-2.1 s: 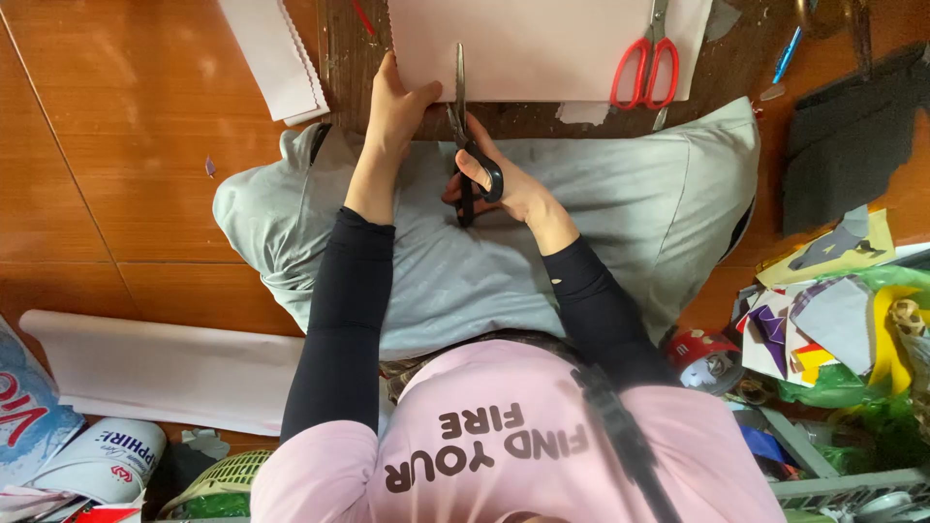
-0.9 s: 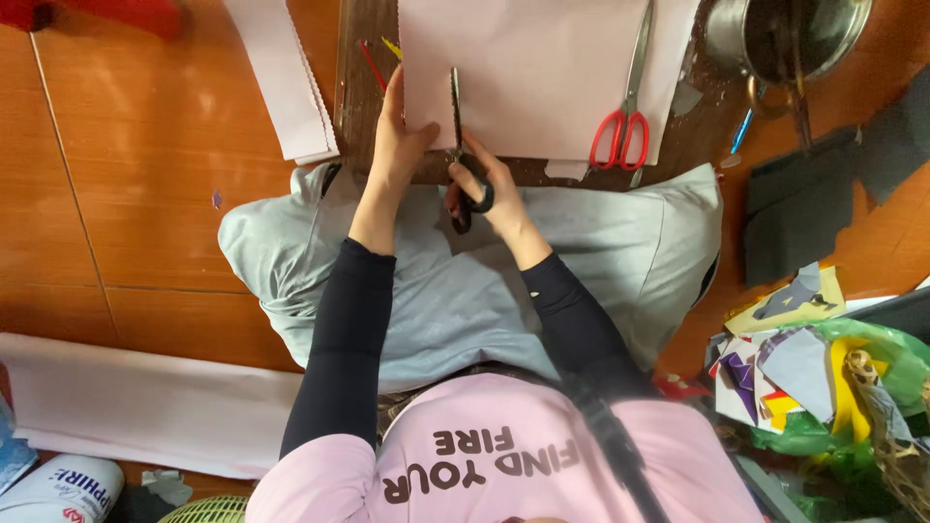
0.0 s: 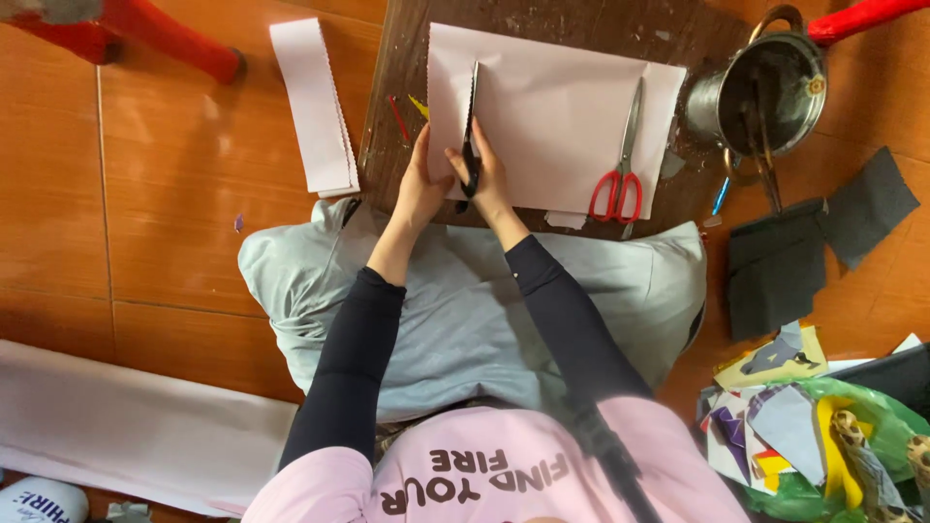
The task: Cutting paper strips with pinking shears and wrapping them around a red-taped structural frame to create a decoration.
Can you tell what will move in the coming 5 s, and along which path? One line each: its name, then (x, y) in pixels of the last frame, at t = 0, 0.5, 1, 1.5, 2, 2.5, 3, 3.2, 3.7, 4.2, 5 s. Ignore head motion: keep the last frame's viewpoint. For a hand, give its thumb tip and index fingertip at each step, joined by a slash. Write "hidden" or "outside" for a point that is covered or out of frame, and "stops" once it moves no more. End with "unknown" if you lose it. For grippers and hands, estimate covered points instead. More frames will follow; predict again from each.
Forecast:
black-handled pinking shears: (469, 139) (471, 112) (474, 105) (512, 254) (503, 277) (503, 272) (501, 249) (500, 256) (496, 252) (497, 222) (506, 164)
pale pink stack of paper sheets: (552, 122) (553, 122) (566, 132) (566, 132) (570, 144) (567, 173) (562, 180) (559, 183) (549, 182) (553, 171) (561, 170)
pale pink zigzag paper strip: hidden (452, 104) (428, 88) (325, 128) stops
left hand: (450, 181)/(430, 122) (450, 179)/(431, 121) (423, 165)/(398, 107) (421, 148)/(407, 122) (484, 170)/(475, 170) (487, 192)/(476, 156) (484, 204)/(471, 167) (480, 202)/(461, 147) (471, 189)/(454, 142) (466, 190)/(449, 137) (477, 192)/(459, 133)
right hand: (447, 152)/(474, 115) (448, 124)/(478, 89) (453, 117)/(481, 72) (503, 266)/(516, 230) (518, 280)/(507, 255) (507, 280)/(505, 254) (484, 260)/(501, 225) (488, 271)/(500, 233) (481, 269)/(494, 231) (480, 235)/(494, 195) (487, 177)/(512, 144)

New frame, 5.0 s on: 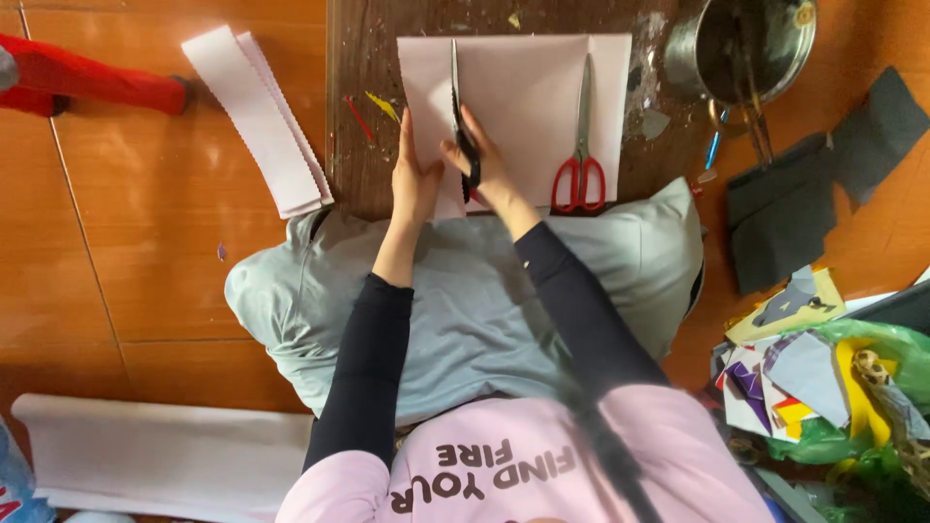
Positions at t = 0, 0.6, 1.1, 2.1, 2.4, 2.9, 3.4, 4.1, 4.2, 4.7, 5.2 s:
black-handled pinking shears: (461, 126) (455, 102) (500, 146) (521, 194) (502, 287) (495, 245) (496, 231) (492, 194) (491, 196) (492, 163) (494, 131)
pale pink stack of paper sheets: (514, 123) (516, 114) (535, 119) (535, 110) (532, 138) (528, 178) (529, 177) (530, 160) (532, 159) (535, 149) (542, 139)
pale pink zigzag paper strip: (427, 122) (427, 113) (251, 81) (259, 147) stops
left hand: (435, 163)/(401, 102) (435, 160)/(404, 96) (271, 128)/(220, 66) (468, 172)/(462, 147) (474, 187)/(467, 165) (476, 198)/(462, 167) (476, 199)/(463, 165) (468, 190)/(448, 138) (468, 190)/(450, 140) (477, 185)/(455, 137) (476, 191)/(458, 137)
right hand: (442, 145)/(464, 102) (432, 120)/(461, 70) (479, 171)/(501, 110) (503, 215)/(524, 164) (517, 292)/(503, 266) (496, 253)/(496, 226) (494, 240)/(490, 213) (479, 206)/(493, 172) (474, 207)/(493, 171) (472, 174)/(494, 140) (471, 146)/(499, 108)

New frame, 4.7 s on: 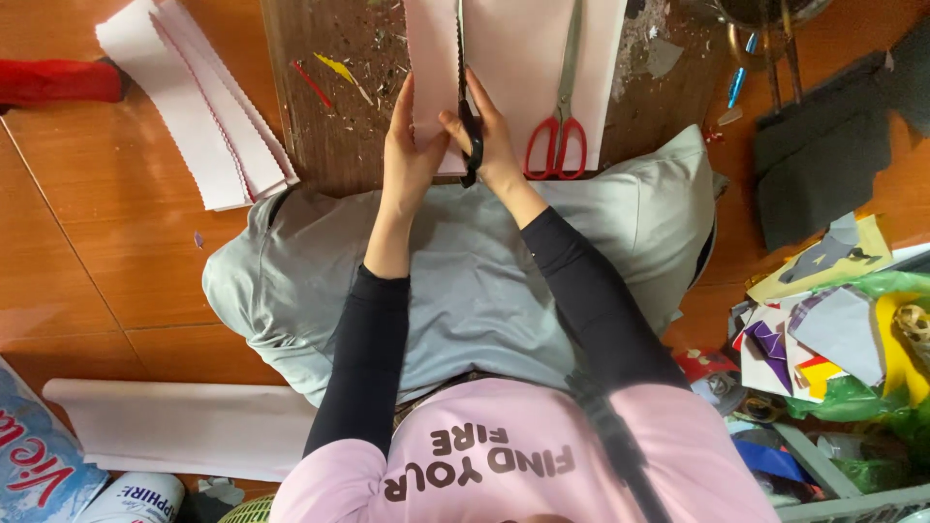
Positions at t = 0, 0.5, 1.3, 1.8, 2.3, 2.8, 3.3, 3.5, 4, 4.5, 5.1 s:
black-handled pinking shears: (465, 99) (463, 57) (537, 150) (526, 142) (532, 144) (536, 146) (548, 149) (541, 154) (553, 130) (504, 250) (487, 207)
pale pink stack of paper sheets: (511, 80) (519, 65) (553, 44) (553, 44) (553, 44) (553, 44) (560, 52) (561, 58) (514, 68) (492, 90) (488, 103)
pale pink zigzag paper strip: (433, 76) (435, 61) (198, 85) (213, 131) stops
left hand: (446, 131)/(413, 72) (445, 139)/(415, 72) (220, 143)/(149, 84) outside outside outside (484, 107)/(482, 96) (497, 108)/(490, 107) (461, 125)/(457, 92) (457, 135)/(427, 87) (452, 144)/(417, 82)
right hand: (440, 117)/(467, 68) (434, 80)/(469, 24) (522, 176)/(535, 113) (506, 166)/(519, 108) (508, 162)/(528, 106) (513, 168)/(534, 110) (526, 163)/(551, 121) (519, 165)/(533, 145) (531, 140)/(562, 108) (512, 275)/(503, 219) (469, 231)/(496, 191)

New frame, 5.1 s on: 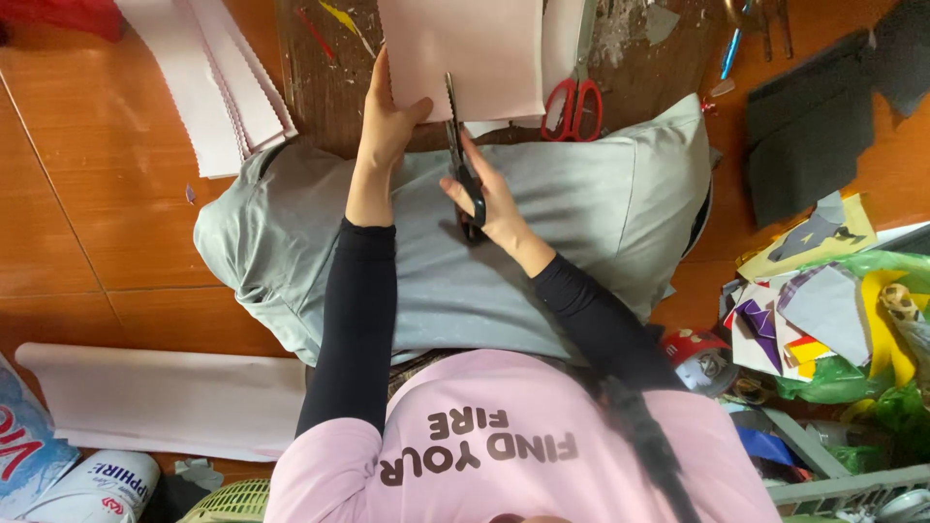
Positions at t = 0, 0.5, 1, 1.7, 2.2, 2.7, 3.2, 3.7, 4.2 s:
black-handled pinking shears: (459, 160) (450, 138) (438, 118) (441, 68) (441, 41) (462, 63) (492, 111) (493, 104) (481, 117)
pale pink stack of paper sheets: (464, 55) (452, 45) (440, 46) (449, 40) (472, 39) (462, 57) (462, 57) (469, 49) (335, 8)
pale pink zigzag paper strip: hidden hidden hidden (377, 46) (387, 44) (247, 61) (143, 98) stops
left hand: (428, 103)/(395, 37) (418, 110)/(385, 47) (410, 102)/(375, 31) (424, 105)/(396, 40) (423, 111)/(400, 38) (301, 71)/(241, 7) (385, 90)/(381, 89) (462, 115)/(435, 84) (348, 55)/(300, 13)
right hand: (441, 186)/(469, 142) (429, 163)/(447, 106) (416, 142)/(435, 84) (428, 91)/(446, 36) (413, 57)/outside (447, 96)/(468, 19) (470, 122)/(496, 75) (473, 131)/(503, 76) (464, 141)/(492, 79)

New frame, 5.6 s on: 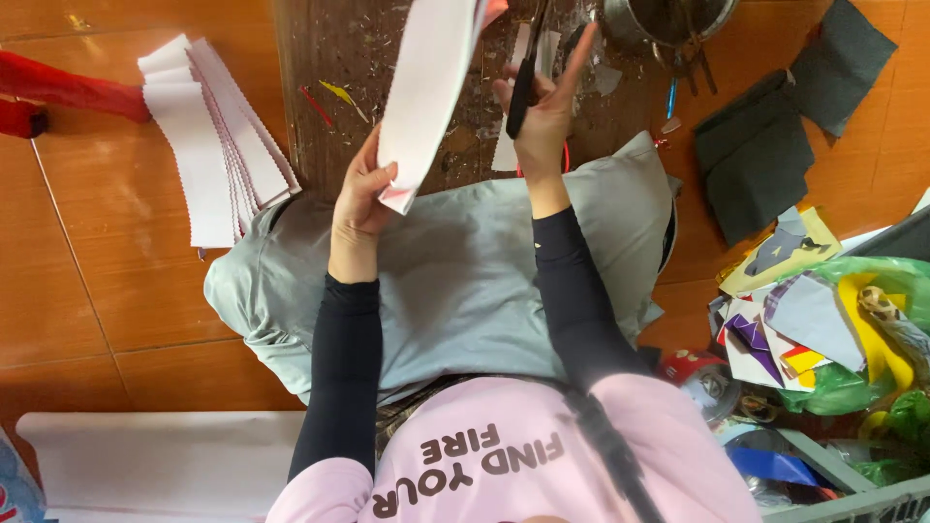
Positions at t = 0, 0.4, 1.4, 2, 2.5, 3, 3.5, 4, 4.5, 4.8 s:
black-handled pinking shears: (527, 61) (518, 112) (435, 162) (454, 217) (440, 207) (443, 211) (444, 209) (437, 189) (431, 202) (436, 183)
pale pink stack of paper sheets: (433, 90) (478, 106) (401, 109) (379, 109) (407, 119) (415, 120) (415, 125) (418, 122) (409, 127) (426, 129)
left hand: (399, 168)/(396, 117) (425, 179)/(426, 124) (401, 145)/(369, 108) (401, 150)/(339, 110) (420, 169)/(374, 119) (419, 165)/(369, 114) (423, 171)/(378, 123) (428, 179)/(387, 131) (410, 169)/(373, 119) (423, 178)/(389, 123)
right hand: (494, 83)/(592, 33) (521, 55)/(570, 22) (439, 196)/(448, 151) (454, 251)/(460, 203) (431, 231)/(437, 223) (433, 235)/(436, 213) (434, 234)/(439, 212) (435, 205)/(433, 209) (424, 215)/(434, 224) (423, 194)/(431, 204)

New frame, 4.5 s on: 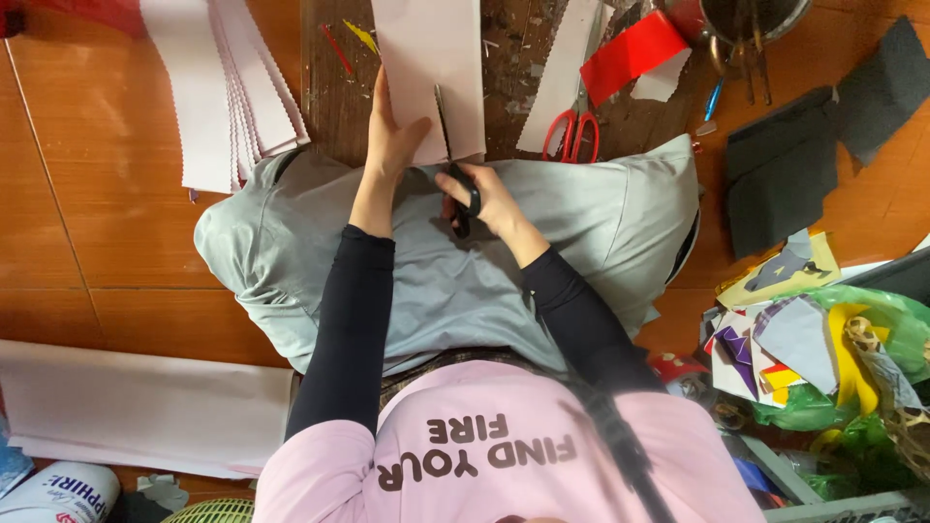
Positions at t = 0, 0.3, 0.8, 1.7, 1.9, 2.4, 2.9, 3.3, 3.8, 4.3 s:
black-handled pinking shears: (450, 166) (459, 145) (476, 109) (474, 78) (469, 74) (482, 56) (612, 51) (612, 67) stops
pale pink stack of paper sheets: (430, 76) (449, 80) (472, 74) (493, 70) (486, 68) stops
pale pink zigzag paper strip: hidden hidden (445, 79) (448, 73) (438, 69) (419, 50) (418, 59) (440, 70) (398, 59) (389, 63)
left hand: (425, 123)/(391, 59) (439, 136)/(410, 68) (453, 137)/(429, 70) (457, 137)/(434, 69) (451, 137)/(428, 68) (438, 114)/(401, 51) (428, 120)/(404, 48) (442, 127)/(423, 63) (411, 100)/(371, 46) (402, 109)/(369, 55)
right hand: (438, 178)/(445, 189) (440, 155)/(445, 166) (464, 117)/(453, 130) (448, 87)/(453, 85) (442, 85)/(449, 76) (460, 76)/(464, 66) (605, 92)/(626, 40) (463, 132)/(462, 112) (491, 149)/(497, 129) (497, 116)/(507, 129)

